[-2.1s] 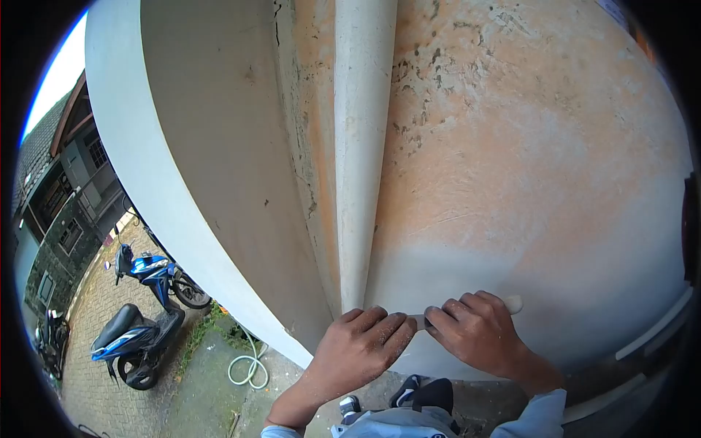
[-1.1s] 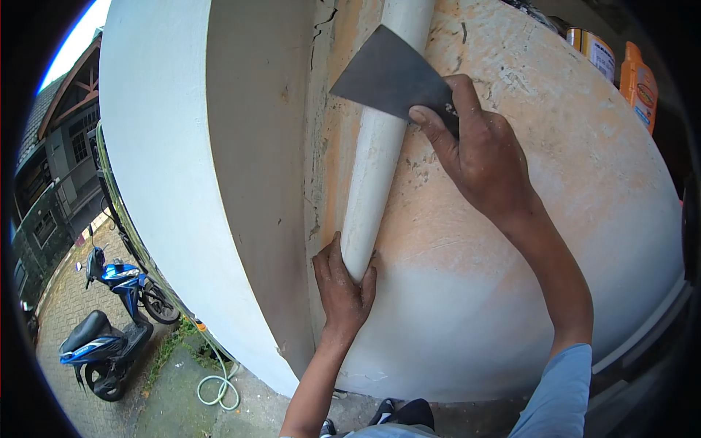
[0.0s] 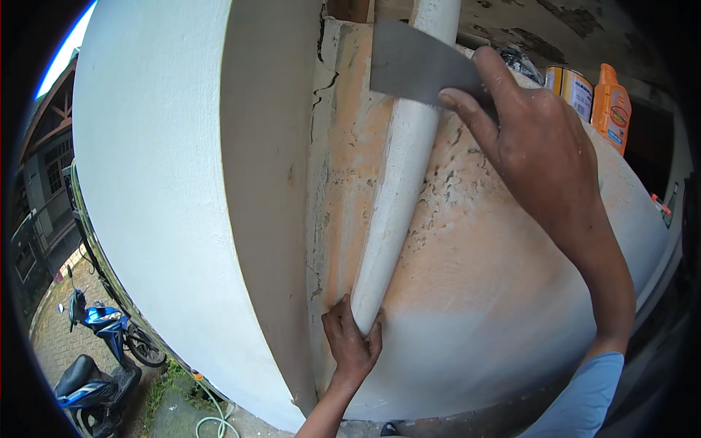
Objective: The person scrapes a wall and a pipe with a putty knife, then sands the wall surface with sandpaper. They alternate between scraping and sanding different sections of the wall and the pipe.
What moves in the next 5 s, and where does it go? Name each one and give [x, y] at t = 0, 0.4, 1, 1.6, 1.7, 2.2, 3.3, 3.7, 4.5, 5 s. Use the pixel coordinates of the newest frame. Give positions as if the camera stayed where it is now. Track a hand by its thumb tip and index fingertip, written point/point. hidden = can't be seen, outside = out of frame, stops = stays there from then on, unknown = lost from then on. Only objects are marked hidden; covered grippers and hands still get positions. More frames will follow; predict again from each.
putty knife with white handle: [460, 79] [449, 125] [434, 166] [451, 185] [501, 107] [478, 130] [431, 382] [447, 381] [511, 275] [523, 23]
left hand: [372, 322]/[342, 295] [374, 324]/[348, 298] [376, 327]/[350, 298] [375, 324]/[349, 295] [373, 327]/[348, 297] [372, 324]/[347, 292] [441, 388]/[432, 354] [420, 395]/[422, 384] [433, 331]/[411, 290] [375, 283]/[376, 239]
right hand: [454, 104]/[478, 78] [443, 157]/[472, 127] [433, 192]/[461, 165] [449, 193]/[479, 163] [483, 131]/[508, 113] [462, 148]/[476, 145] [444, 384]/[439, 375] [454, 388]/[450, 386] [476, 301]/[493, 263] [491, 39]/[497, 16]

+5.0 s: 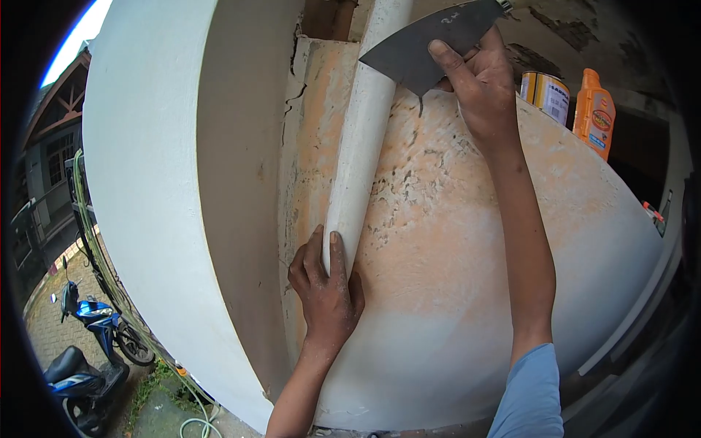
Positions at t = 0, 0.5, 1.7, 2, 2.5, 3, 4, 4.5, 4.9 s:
putty knife with white handle: [466, 24] [462, 46] [447, 44] [468, 42] [457, 41] [411, 29] [348, 50] [332, 75] [407, 16]
left hand: [340, 279]/[334, 233] [342, 278]/[332, 232] [340, 274]/[324, 233] [340, 273]/[323, 232] [341, 272]/[325, 233] [340, 273]/[326, 232] [345, 285]/[332, 244] stops
right hand: [432, 44]/[443, 22] [430, 66]/[440, 37] [425, 66]/[432, 38] [433, 67]/[444, 42] [430, 65]/[440, 44] [395, 60]/[410, 49] [352, 78]/[356, 42] [342, 104]/[342, 61] [385, 69]/[399, 19]

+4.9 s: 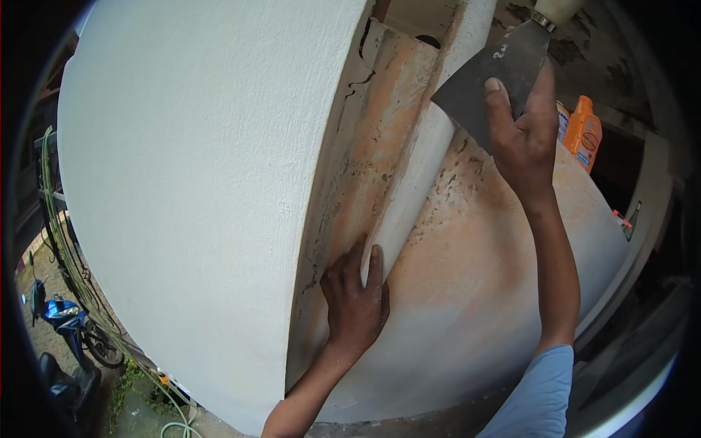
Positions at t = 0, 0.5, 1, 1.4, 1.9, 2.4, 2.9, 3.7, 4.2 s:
putty knife with white handle: [519, 53] [504, 77] [469, 133] [525, 95] [526, 91] [510, 119] [464, 160] [426, 212] [430, 202]
left hand: [376, 284]/[376, 246] [375, 285]/[369, 246] [376, 290]/[359, 253] [377, 292]/[352, 256] [377, 293]/[352, 256] [375, 292]/[352, 256] [375, 291]/[354, 254] [373, 295]/[330, 261] unknown
right hand: [487, 88]/[505, 48] [469, 122]/[484, 78] [449, 163]/[477, 105] [475, 132]/[495, 94] [478, 126]/[502, 84] [471, 153]/[491, 125] [444, 186]/[462, 164] [414, 228]/[429, 211] [417, 221]/[433, 190]

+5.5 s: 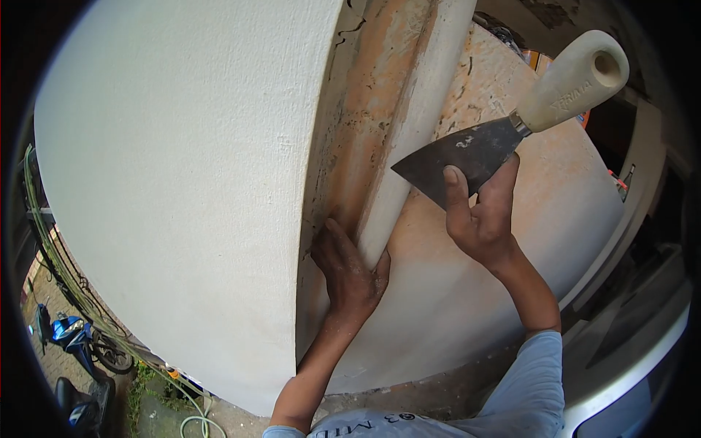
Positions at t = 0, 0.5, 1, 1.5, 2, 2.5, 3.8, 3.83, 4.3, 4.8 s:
putty knife with white handle: [495, 138] [444, 210] [406, 242] [400, 239] [509, 99] [525, 29] [499, 33] [499, 39] [527, 38] [531, 50]
left hand: [385, 253]/[325, 221] [385, 253]/[319, 223] [385, 254]/[317, 227] [384, 253]/[317, 227] [382, 252]/[359, 213] [377, 255]/[366, 216] stops
right hand: [422, 194]/[442, 163] [413, 222]/[428, 200] [400, 249]/[411, 226] [399, 242]/[407, 212] [467, 134]/[485, 114] [487, 59]/[505, 42] [465, 71]/[476, 43] [474, 69]/[485, 39] [489, 64]/[501, 38] [495, 71]/[505, 43]

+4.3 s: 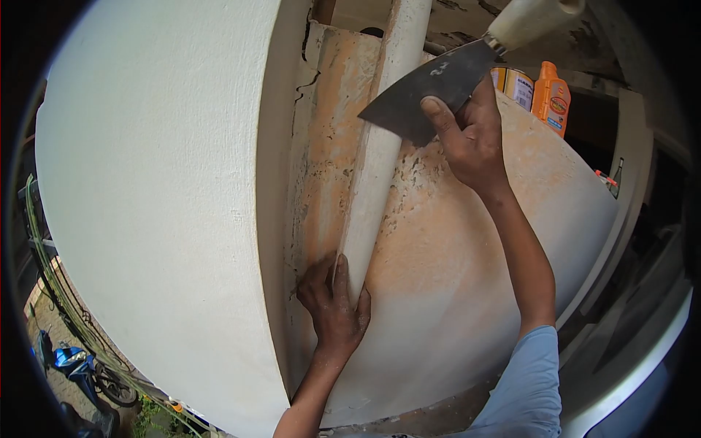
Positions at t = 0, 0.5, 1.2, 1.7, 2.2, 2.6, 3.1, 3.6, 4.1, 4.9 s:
putty knife with white handle: [469, 64] [475, 76] [498, 103] [514, 89] [499, 81] [507, 79] [511, 92] [515, 95] [511, 90] [438, 129]
right hand: [432, 101]/[444, 70] [439, 107]/[449, 73] [441, 128]/[450, 102] [442, 119]/[445, 93] [460, 109]/[460, 94] [462, 104]/[470, 83] [448, 118]/[454, 103] [447, 121]/[451, 105] [453, 119]/[460, 94] [416, 145]/[419, 114]

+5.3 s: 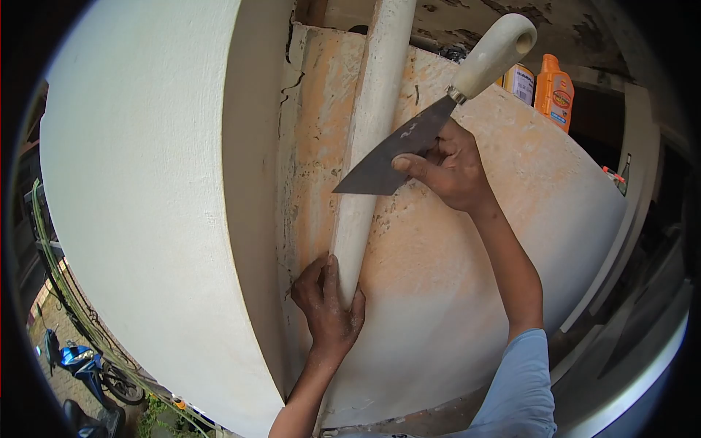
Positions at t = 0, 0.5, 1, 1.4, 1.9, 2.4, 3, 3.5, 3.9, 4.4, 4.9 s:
putty knife with white handle: [433, 118] [479, 89] [426, 151] [472, 117] [461, 187] [454, 118] outside [387, 1] [375, 4] [389, 1] [393, 4]
right hand: [400, 154]/[404, 128] [419, 136]/[431, 97] [395, 179]/[405, 148] [416, 157]/[428, 138] [407, 195]/[428, 175] [404, 154]/[415, 118] [417, 3]/outside outside outside outside [396, 37]/outside

